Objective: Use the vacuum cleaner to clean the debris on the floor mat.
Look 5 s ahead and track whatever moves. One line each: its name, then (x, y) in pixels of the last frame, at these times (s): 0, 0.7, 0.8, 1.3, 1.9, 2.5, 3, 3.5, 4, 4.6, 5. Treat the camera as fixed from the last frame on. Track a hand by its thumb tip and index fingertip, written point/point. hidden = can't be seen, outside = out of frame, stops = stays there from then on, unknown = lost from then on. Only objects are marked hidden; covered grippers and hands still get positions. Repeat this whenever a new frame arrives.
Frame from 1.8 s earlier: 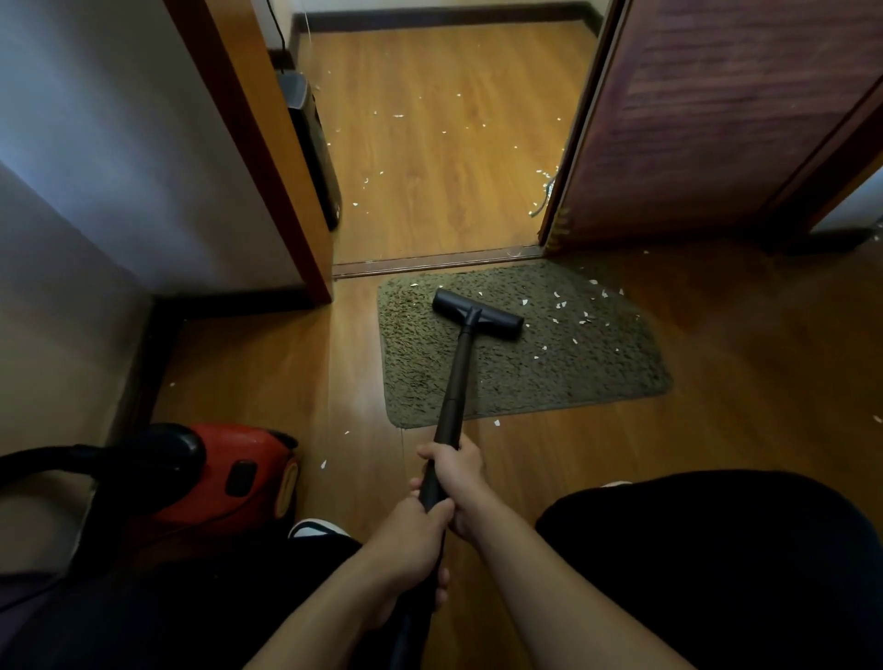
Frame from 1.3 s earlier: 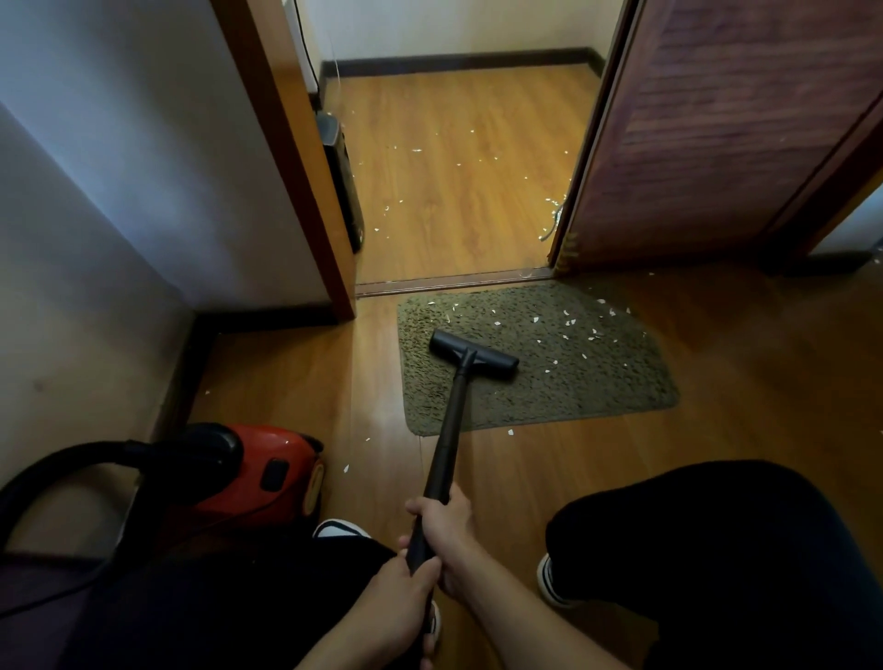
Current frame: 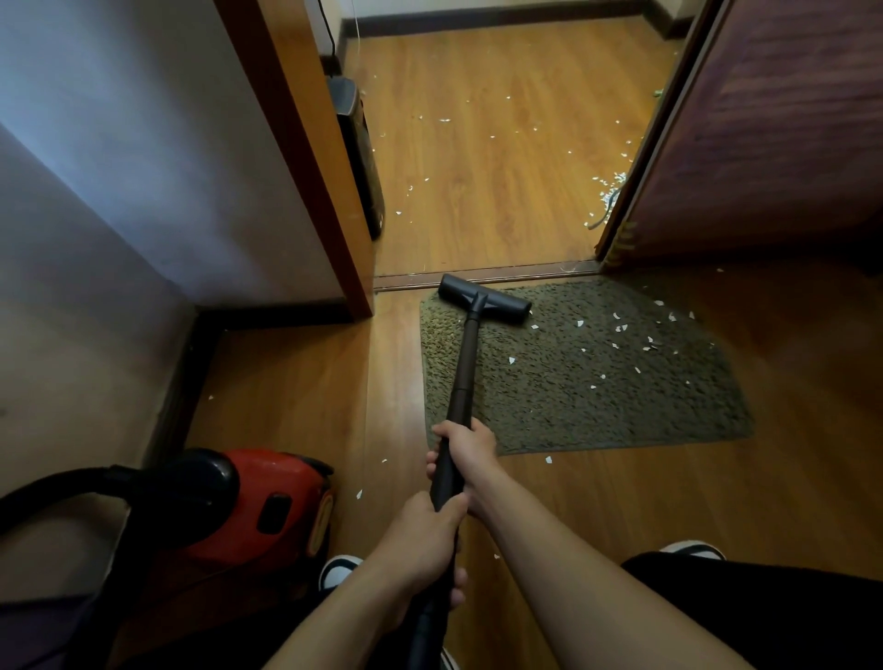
black vacuum wand with floor nozzle: (459, 406) (431, 456) (431, 442) (438, 393) (494, 422) (518, 454) (528, 439) (467, 538) (484, 497) (463, 541) (466, 534)
left hand: (463, 490)/(457, 509) (416, 578)/(408, 598) (416, 550)/(409, 570) (437, 465)/(432, 488) (492, 516)/(485, 536) (510, 562)/(497, 587) (523, 538)/(516, 562) outside (471, 637)/(459, 665) outside outside
right hand: (436, 437)/(441, 433) (400, 492)/(407, 482) (401, 474)/(407, 465) (417, 415)/(420, 412) (465, 445)/(471, 444) (484, 480)/(488, 475) (494, 460)/(499, 459) (425, 572)/(432, 566) (449, 521)/(455, 517) (428, 568)/(436, 565) (433, 559)/(440, 554)

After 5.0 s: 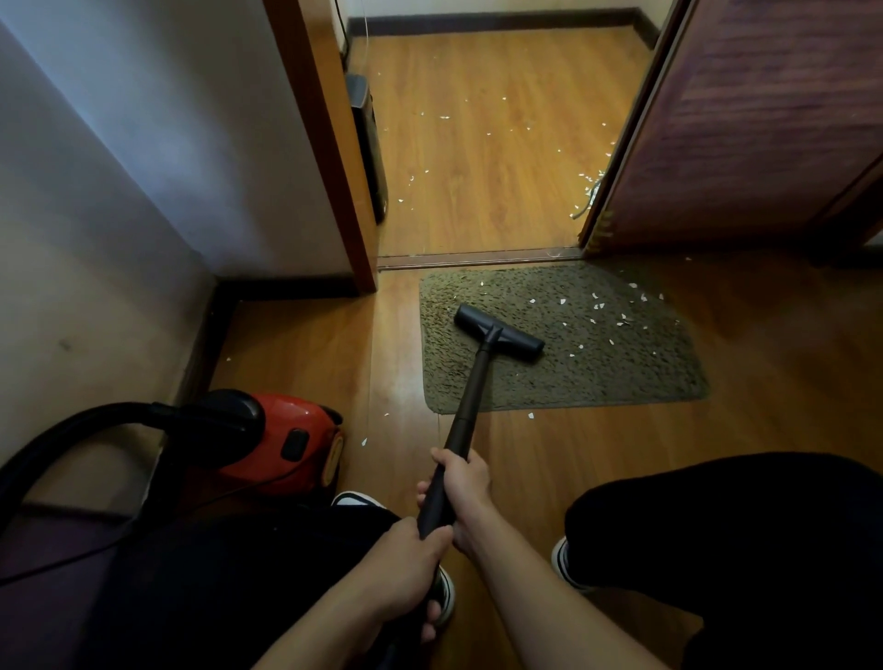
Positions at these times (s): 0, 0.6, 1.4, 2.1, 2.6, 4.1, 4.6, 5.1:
black vacuum wand with floor nozzle: (461, 431) (464, 445) (472, 453) (519, 353) (529, 361) (569, 410) (599, 374) (615, 348)
left hand: (448, 524)/(443, 545) (455, 542)/(449, 564) (462, 549)/(457, 569) (517, 407)/(513, 424) (524, 421)/(519, 436) (560, 479)/(550, 496) (592, 424)/(583, 441) (603, 396)/(598, 405)
right hand: (434, 457)/(439, 456) (433, 469)/(439, 468) (443, 483)/(447, 479) (492, 371)/(495, 373) (502, 382)/(504, 384) (536, 426)/(538, 425) (566, 383)/(570, 386) (580, 362)/(580, 362)

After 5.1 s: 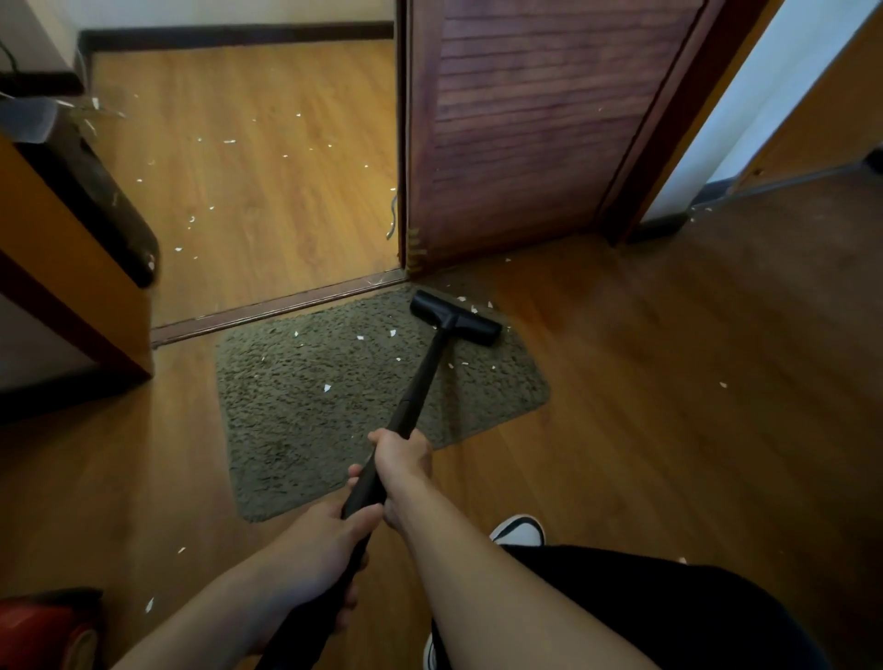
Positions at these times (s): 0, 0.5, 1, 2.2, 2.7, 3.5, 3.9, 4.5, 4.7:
black vacuum wand with floor nozzle: (404, 417) (421, 394) (439, 374) (427, 459) (455, 405) (392, 514) (402, 514) (469, 418) (475, 405)
left hand: (382, 507)/(376, 525) (403, 467)/(392, 491) (420, 437)/(410, 461) (386, 575)/(379, 617) (436, 482)/(429, 510) (349, 669)/outside (366, 662)/outside (449, 495)/(450, 499) (462, 477)/(453, 504)
right hand: (376, 439)/(382, 433) (395, 411)/(400, 407) (411, 392)/(417, 389) (374, 476)/(392, 470) (423, 421)/(431, 421) (359, 539)/(371, 525) (373, 536)/(379, 525) (437, 432)/(447, 431) (445, 420)/(451, 421)

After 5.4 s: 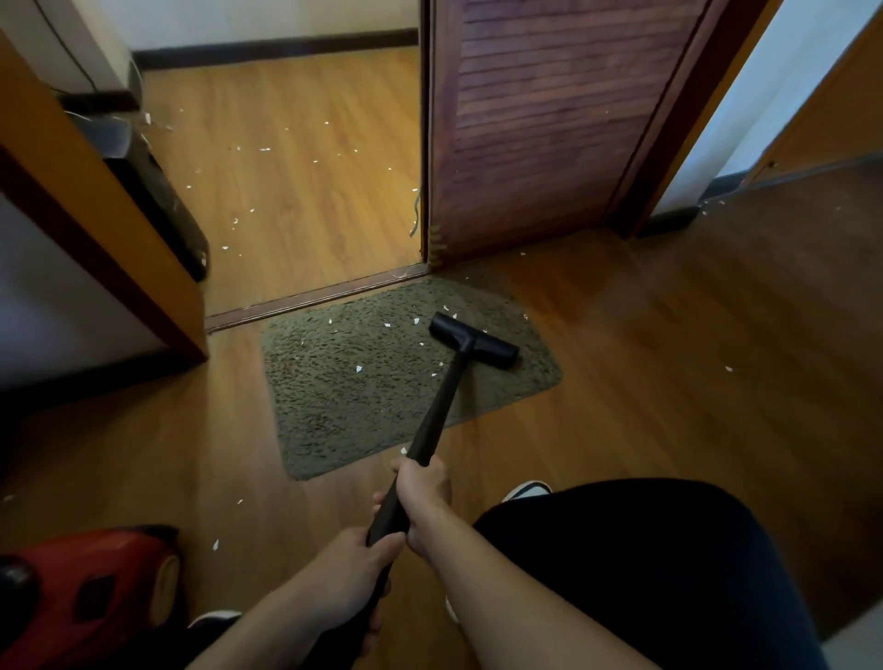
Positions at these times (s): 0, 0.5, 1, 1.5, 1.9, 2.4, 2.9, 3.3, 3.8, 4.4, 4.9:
black vacuum wand with floor nozzle: (424, 443) (375, 510) (399, 460) (374, 484) (285, 546) (299, 490) (288, 541) (292, 511) (331, 427) (355, 420) (355, 448)
left hand: (401, 538)/(392, 564) (343, 666)/outside (385, 547)/(380, 551) (355, 588)/(351, 587) outside (288, 598)/(292, 601) outside (278, 630)/(282, 643) (325, 502)/(326, 511) (345, 492)/(347, 497) (344, 535)/(344, 548)
right hand: (398, 467)/(405, 459) (347, 546)/(367, 525) (375, 488)/(383, 482) (348, 518)/(358, 510) (263, 596)/(273, 581) (283, 528)/(295, 518) (266, 590)/(278, 573) (273, 551)/(284, 539) (314, 457)/(320, 456) (336, 450)/(343, 448) (334, 479)/(342, 473)

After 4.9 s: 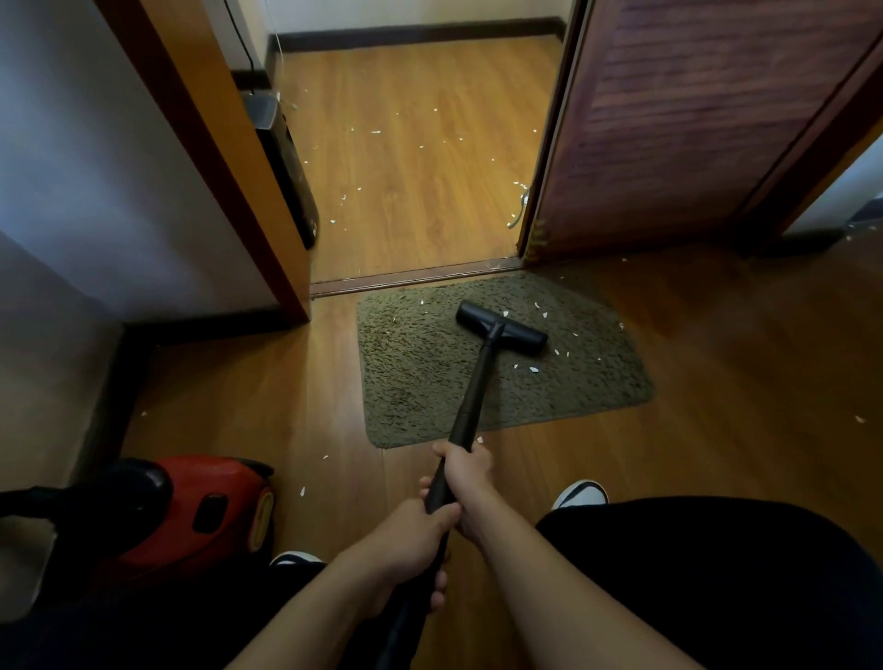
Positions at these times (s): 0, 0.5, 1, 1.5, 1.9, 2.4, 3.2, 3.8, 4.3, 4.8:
black vacuum wand with floor nozzle: (465, 426) (490, 382) (463, 441) (480, 452) (515, 387) (515, 375) (517, 381) (534, 380) (499, 386) (531, 419)
left hand: (458, 506)/(454, 518) (488, 435)/(486, 443) (455, 522)/(455, 532) (467, 539)/(463, 547) (509, 440)/(506, 446) (510, 425)/(506, 429) (510, 435)/(507, 437) (527, 431)/(525, 432) (491, 443)/(492, 446) (517, 488)/(511, 498)
right hand: (437, 452)/(443, 448) (467, 401)/(471, 402) (435, 465)/(442, 459) (449, 473)/(457, 471) (483, 396)/(489, 403) (487, 389)/(493, 393) (485, 391)/(492, 397) (505, 398)/(510, 399) (468, 406)/(473, 406) (499, 441)/(504, 439)

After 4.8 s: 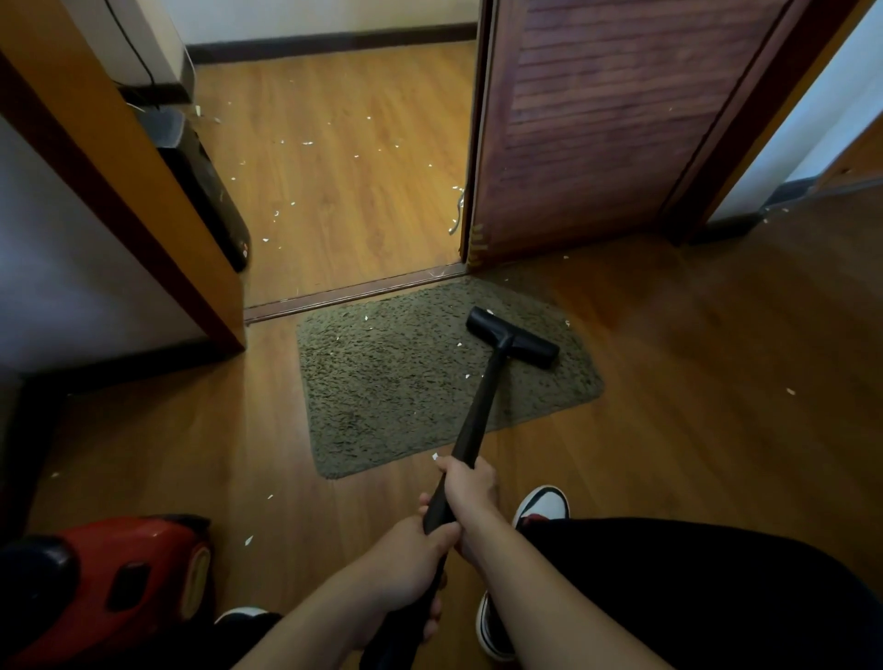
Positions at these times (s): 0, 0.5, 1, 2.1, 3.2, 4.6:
black vacuum wand with floor nozzle: (469, 441) (478, 420) (430, 533) (460, 502) (486, 450) (479, 457)
left hand: (453, 522)/(450, 533) (469, 484)/(466, 486) (403, 669)/(396, 664) (446, 616)/(445, 633) (477, 535)/(471, 545) (467, 551)/(462, 565)
right hand: (440, 466)/(446, 463) (448, 434)/(455, 436) (392, 563)/(413, 545) (432, 521)/(440, 520) (456, 469)/(462, 468) (449, 476)/(453, 475)

